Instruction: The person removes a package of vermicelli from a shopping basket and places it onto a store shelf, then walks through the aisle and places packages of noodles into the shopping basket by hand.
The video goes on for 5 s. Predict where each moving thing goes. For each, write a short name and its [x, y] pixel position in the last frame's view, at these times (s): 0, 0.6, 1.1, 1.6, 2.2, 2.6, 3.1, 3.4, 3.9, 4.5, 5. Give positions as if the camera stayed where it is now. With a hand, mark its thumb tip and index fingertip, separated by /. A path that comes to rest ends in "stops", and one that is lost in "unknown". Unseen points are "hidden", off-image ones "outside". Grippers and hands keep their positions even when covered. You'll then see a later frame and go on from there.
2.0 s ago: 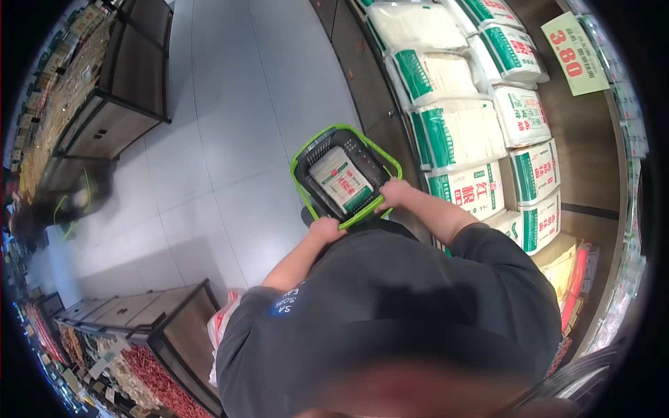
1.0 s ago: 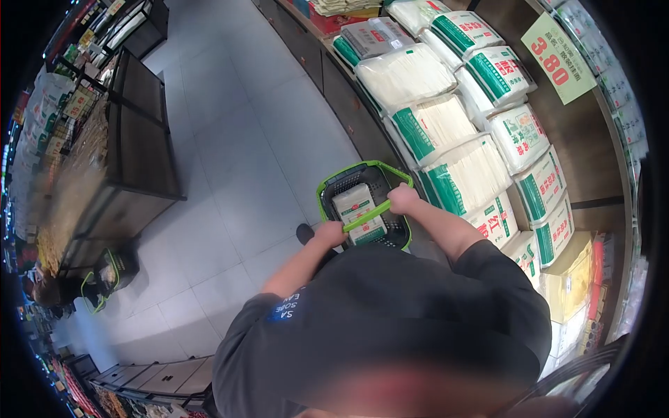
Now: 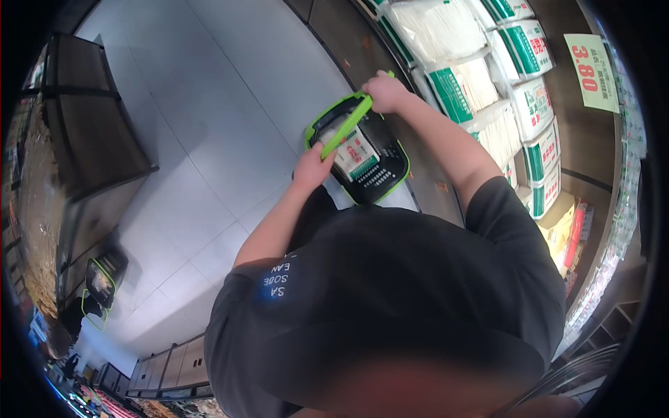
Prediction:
black shopping basket with green handles: [359, 152] [377, 157] [365, 145] [345, 129] [345, 76] [338, 58] [319, 44] [313, 41] [324, 58] [330, 25] [333, 26]
left hand: [337, 152]/[325, 154] [358, 169]/[343, 156] [216, 250]/[213, 245] [183, 154]/[181, 154] unknown
right hand: [373, 103]/[372, 97] [393, 124]/[388, 122] [398, 114]/[393, 114] [392, 113]/[385, 117] [346, 55]/[346, 66] [321, 43]/[318, 51] [280, 37]/[275, 44] [255, 33]/[250, 43] [245, 36]/[245, 50] [267, 12]/[261, 22] outside/[247, 0]

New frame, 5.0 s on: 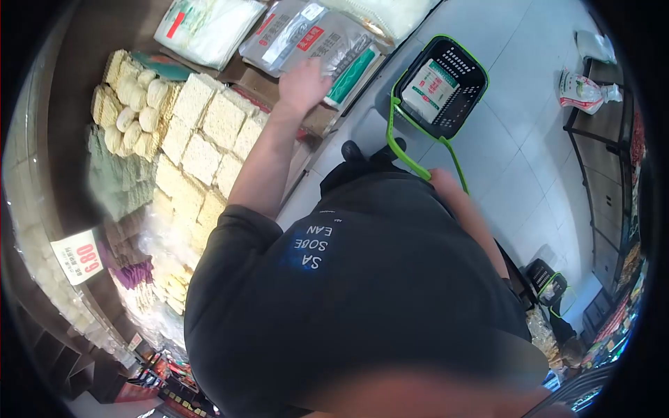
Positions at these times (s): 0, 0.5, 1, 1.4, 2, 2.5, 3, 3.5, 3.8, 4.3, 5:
black shopping basket with green handles: [440, 88] [456, 86] [459, 74] [455, 70] [483, 83] [518, 106] [501, 91] [486, 73] [474, 74] [474, 74] [457, 79]
gray buckwheat noodle package: [319, 44] [317, 46] [317, 53] [320, 50] [368, 64] [480, 69] [500, 86] [471, 97] [472, 98] [463, 93] [446, 85]
left hand: [327, 80]/[316, 65] [295, 50]/[273, 45] [298, 28]/[292, 32] [316, 27]/[314, 34] [375, 49]/[365, 58] [491, 43]/[476, 52] [511, 67]/[500, 72] [486, 103]/[479, 99] [487, 104]/[482, 101] [474, 97]/[472, 95] [459, 87]/[454, 85]
right hand: [424, 181]/[426, 181] [438, 175]/[437, 177] [444, 170]/[446, 169] [455, 166]/[460, 159] [477, 161]/[483, 154] [502, 140]/[509, 131] [513, 98]/[519, 89] [511, 86]/[513, 82] [497, 78]/[499, 74] [484, 81]/[487, 76] [469, 105]/[476, 96]

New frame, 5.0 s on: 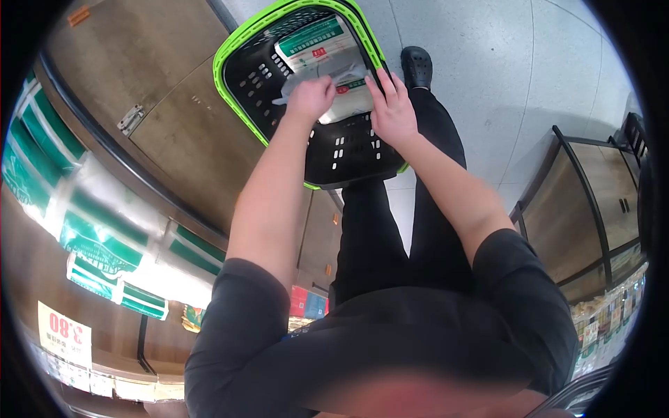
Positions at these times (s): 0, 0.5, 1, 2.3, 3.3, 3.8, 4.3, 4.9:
black shopping basket with green handles: [311, 92] [314, 92] [313, 96] [293, 150] [322, 106] stops
gray buckwheat noodle package: [324, 79] [326, 42] [304, 50] stops
gray buckwheat noodle package: hidden hidden hidden [202, 289] [209, 293] [239, 312] [258, 298] [284, 282]
left hand: [333, 85]/[326, 87] [309, 30]/[302, 30] [322, 90]/[315, 72] [213, 301]/[219, 307] [222, 301]/[225, 294] [252, 317]/[259, 304] [271, 307]/[275, 290] [289, 301]/[290, 288]
right hand: [376, 107]/[368, 80] [375, 110]/[366, 87] [375, 111]/[365, 90] [271, 313]/[263, 306] [203, 300]/[187, 294] [237, 318]/[217, 316] [248, 301]/[232, 284] [266, 264]/[277, 239]

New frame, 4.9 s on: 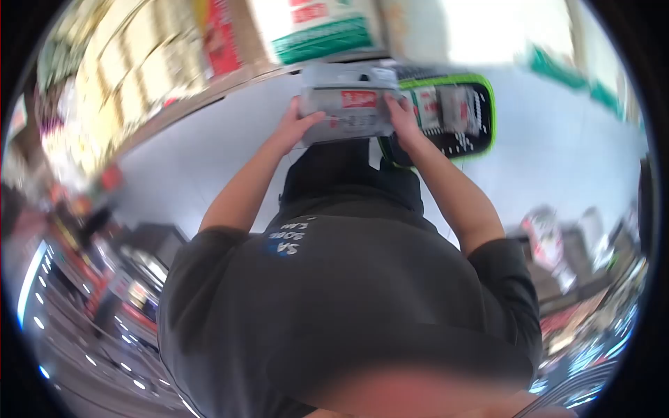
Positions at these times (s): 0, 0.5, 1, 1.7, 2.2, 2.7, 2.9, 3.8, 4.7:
black shopping basket with green handles: [439, 118] [439, 118] [439, 118] [439, 118] [446, 120] [442, 168] [424, 214] [357, 220] [293, 148]
gray buckwheat noodle package: [459, 109] [459, 109] [459, 109] [459, 109] [459, 109] [463, 142] [451, 171] [399, 193] hidden
gray buckwheat noodle package: [348, 104] [420, 137] [428, 122] [429, 115] [455, 121] [431, 154] [417, 192] [356, 210] hidden
left hand: [323, 113]/[312, 100] [416, 129]/[413, 113] [426, 113]/[420, 93] [427, 102]/[422, 90] [424, 139]/[427, 131] [370, 236]/[369, 226] [356, 274]/[355, 262] [206, 328]/[199, 324] [171, 228]/[170, 223]
right hand: [389, 95]/[392, 97] [432, 152]/[424, 149] [434, 139]/[427, 141] [439, 125]/[438, 131] [491, 135]/[495, 134] [478, 196]/[482, 198] [439, 225]/[443, 232] [381, 215]/[386, 223] [255, 127]/[262, 130]

